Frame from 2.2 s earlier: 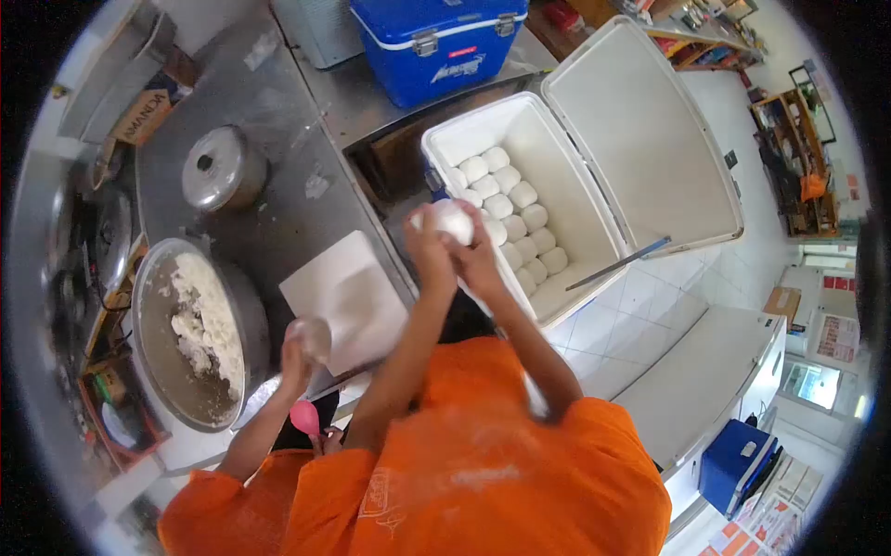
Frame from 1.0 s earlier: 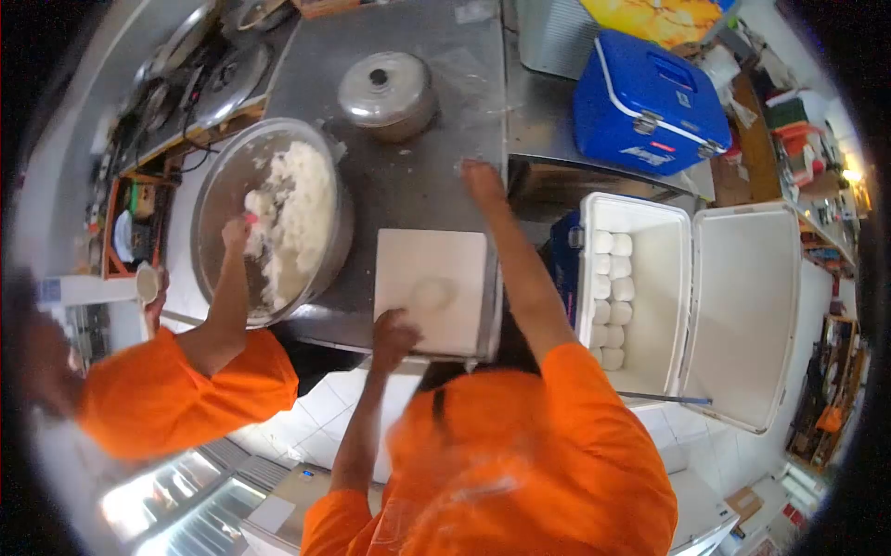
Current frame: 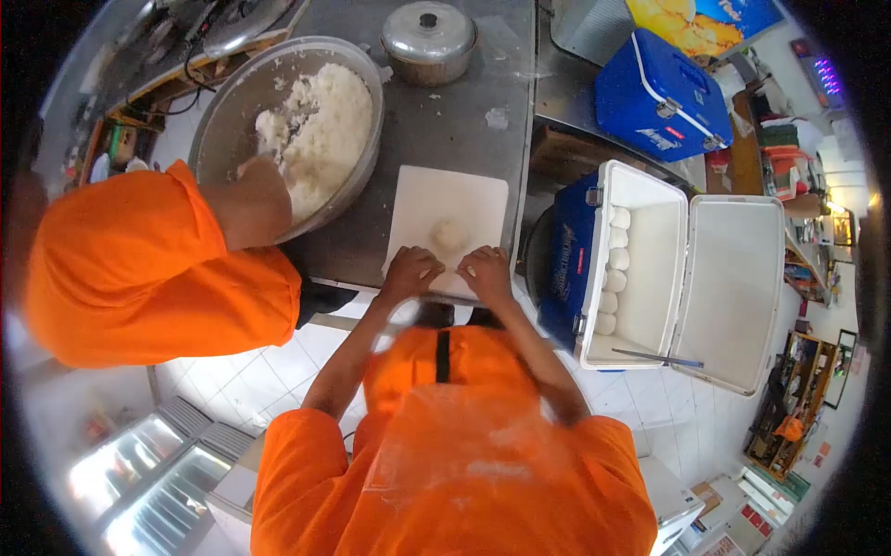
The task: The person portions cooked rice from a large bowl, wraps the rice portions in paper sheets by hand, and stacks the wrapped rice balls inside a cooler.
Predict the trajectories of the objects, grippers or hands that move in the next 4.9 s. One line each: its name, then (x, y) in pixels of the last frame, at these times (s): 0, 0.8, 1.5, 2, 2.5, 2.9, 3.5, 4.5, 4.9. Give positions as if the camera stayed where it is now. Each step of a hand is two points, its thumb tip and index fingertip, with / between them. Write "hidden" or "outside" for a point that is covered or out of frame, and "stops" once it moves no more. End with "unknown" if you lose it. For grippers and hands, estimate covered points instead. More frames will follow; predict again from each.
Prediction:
rice ball with white paper wrapper: (448, 236) (448, 236) (449, 246) (449, 250) (432, 233) (441, 237) (454, 236) (472, 226) (559, 204)
left hand: (443, 273)/(437, 267) (410, 258)/(407, 254) (471, 273)/(465, 242) (477, 269)/(467, 236) (450, 233)/(456, 207) (379, 242)/(376, 225) (431, 238)/(423, 230) (459, 228)/(463, 216) (554, 179)/(546, 186)
right hand: (459, 270)/(463, 267) (480, 271)/(483, 268) (497, 242)/(497, 253) (484, 196)/(487, 197) (467, 202)/(463, 194) (476, 251)/(467, 240) (473, 239)/(475, 230) (494, 227)/(488, 212) (577, 207)/(581, 186)

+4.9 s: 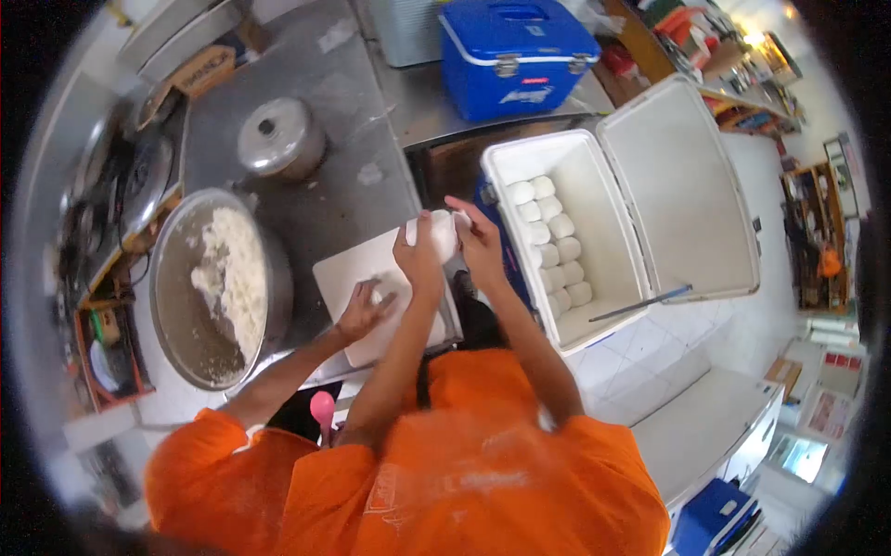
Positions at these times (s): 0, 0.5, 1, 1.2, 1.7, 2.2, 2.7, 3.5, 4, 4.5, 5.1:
rice ball with white paper wrapper: (437, 235) (544, 184) (512, 211) (515, 185) hidden hidden hidden hidden hidden hidden hidden
rice ball with white paper wrapper: hidden (379, 297) (379, 297) (379, 297) (379, 297) (379, 297) (379, 297) (380, 297) (372, 312) (362, 309) (380, 293)
left hand: (420, 215)/(423, 222) (522, 192)/(503, 179) (381, 325)/(373, 317) (379, 342)/(375, 331) (371, 326)/(368, 324) (387, 338)/(382, 332) (386, 335)/(381, 333) (331, 313)/(326, 309) (403, 318)/(374, 297) (363, 304)/(354, 285) (362, 300)/(356, 295)
right hand: (455, 228)/(448, 206) (535, 194)/(555, 177) (508, 221)/(514, 199) (500, 203)/(502, 197) (408, 336)/(400, 323) (402, 330)/(406, 327) (400, 324)/(403, 320) (411, 267)/(417, 268) (392, 239)/(390, 233) (391, 302)/(385, 296) (399, 285)/(401, 277)

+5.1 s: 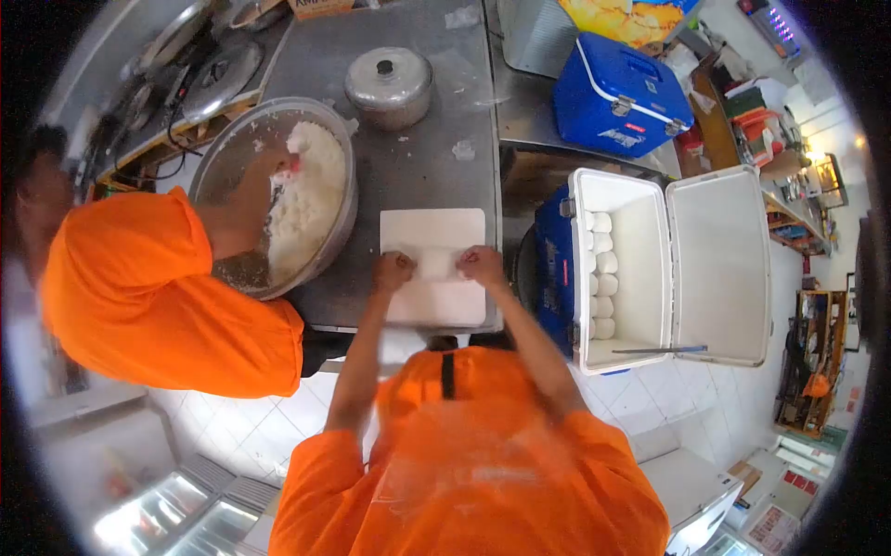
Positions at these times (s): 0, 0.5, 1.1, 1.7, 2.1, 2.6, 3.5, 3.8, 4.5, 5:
rice ball with white paper wrapper: (436, 263) (436, 265) (439, 263) (443, 268) (465, 262) (470, 246) (594, 212) (591, 219) (595, 221) hidden
left hand: (416, 263)/(410, 257) (412, 272)/(414, 264) (420, 272)/(413, 259) (422, 266)/(428, 259) (443, 261)/(438, 253) (473, 226)/(464, 236) (481, 238)/(484, 236) (444, 269)/(446, 269) (421, 289)/(425, 287) (406, 306)/(398, 295)
right hand: (458, 261)/(461, 255) (462, 276)/(455, 266) (459, 261)/(461, 252) (455, 269)/(451, 255) (479, 270)/(477, 253) (490, 241)/(490, 222) (589, 207)/(602, 206) (579, 220)/(584, 208) (568, 215)/(568, 209) (588, 211)/(589, 206)

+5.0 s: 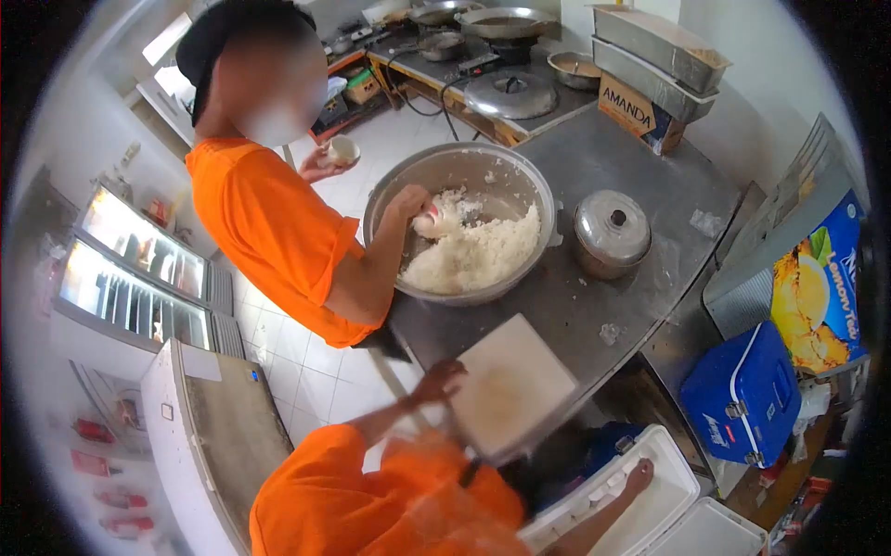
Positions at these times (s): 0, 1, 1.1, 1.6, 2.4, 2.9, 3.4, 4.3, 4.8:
left hand: (461, 386)/(465, 375) (474, 387)/(473, 381) (476, 385)/(472, 381) (468, 408)/(472, 397) (478, 403)/(476, 401) (479, 411)/(480, 401) (474, 381)/(473, 375) (483, 348)/(477, 349) (498, 419)/(511, 394)
right hand: (640, 459)/(646, 456) (471, 427)/(480, 419) (471, 425)/(479, 418) (480, 417)/(484, 415) (478, 415)/(481, 414) (487, 420)/(490, 420) (494, 424)/(502, 423) (524, 401)/(521, 412) (538, 423)/(536, 427)

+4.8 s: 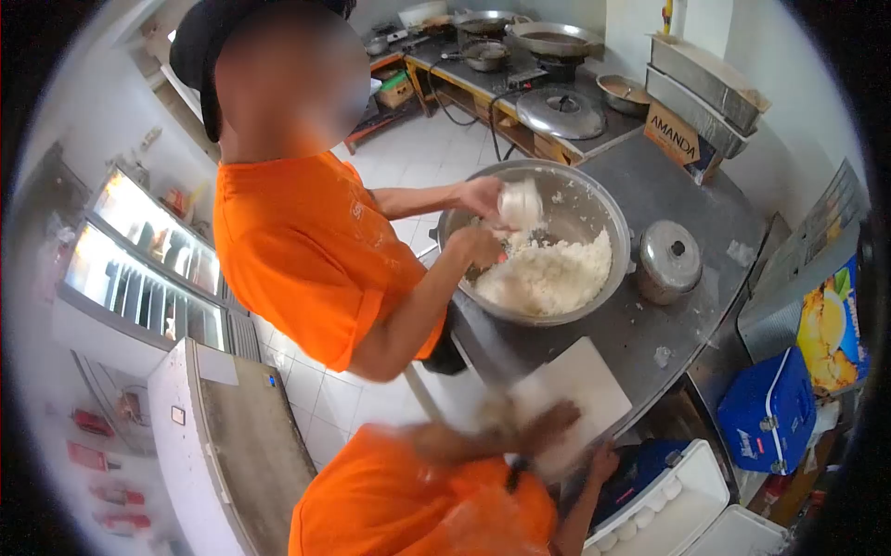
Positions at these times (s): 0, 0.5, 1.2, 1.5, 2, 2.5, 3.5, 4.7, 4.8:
rice ball with white paper wrapper: (560, 413) (566, 411) (566, 399) (564, 395) (572, 404) (571, 405) (572, 428) (622, 547) (599, 550)
left hand: (562, 438)/(579, 414) (566, 436)/(582, 411) (572, 402)/(590, 392) (535, 377)/(545, 367) (565, 389)/(574, 378) (556, 392)/(560, 391) (564, 415)/(563, 411) (616, 494)/(623, 483) (610, 482)/(613, 476)
right hand: (600, 440)/(595, 445) (615, 409)/(620, 403) (581, 420)/(581, 415) (570, 428)/(572, 418) (586, 416)/(598, 412) (580, 420)/(581, 419) (573, 442)/(585, 429) (612, 544)/(636, 540) (590, 547)/(613, 541)

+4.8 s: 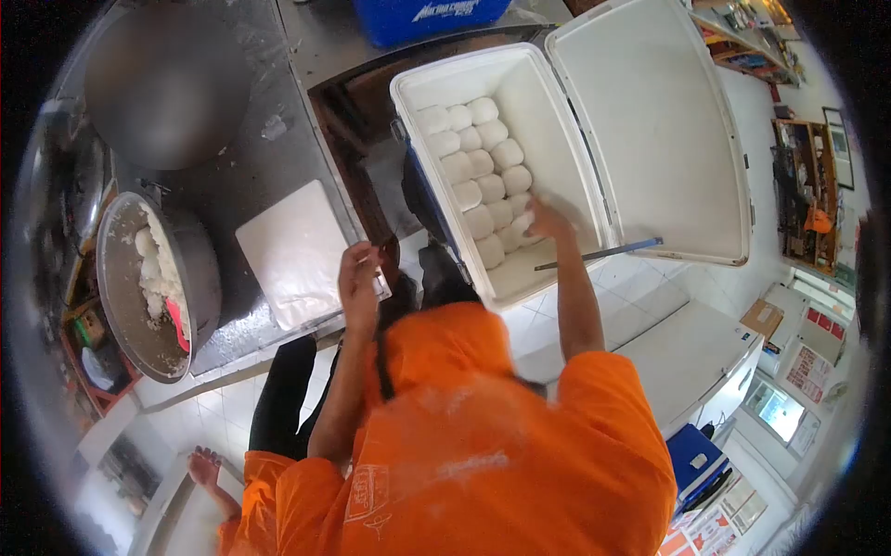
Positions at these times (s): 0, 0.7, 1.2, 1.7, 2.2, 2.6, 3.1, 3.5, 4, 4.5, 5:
left hand: (373, 255)/(371, 246) (308, 307)/(297, 296) (306, 285)/(300, 286) (311, 307)/(294, 287) (313, 296)/(314, 293) (320, 296)/(315, 295) (322, 289)/(318, 285) (314, 299)/(307, 295) (306, 309)/(298, 307) (310, 303)/(301, 299) (321, 301)/(309, 297)
right hand: (518, 234)/(524, 200) (484, 197)/(484, 187) (325, 295)/(312, 278) (315, 291)/(313, 287) (317, 296)/(315, 289) (324, 293)/(323, 286) (326, 290)/(325, 280) (332, 284)/(328, 271) (334, 287)/(328, 272) (337, 289)/(331, 274) (326, 295)/(329, 282)

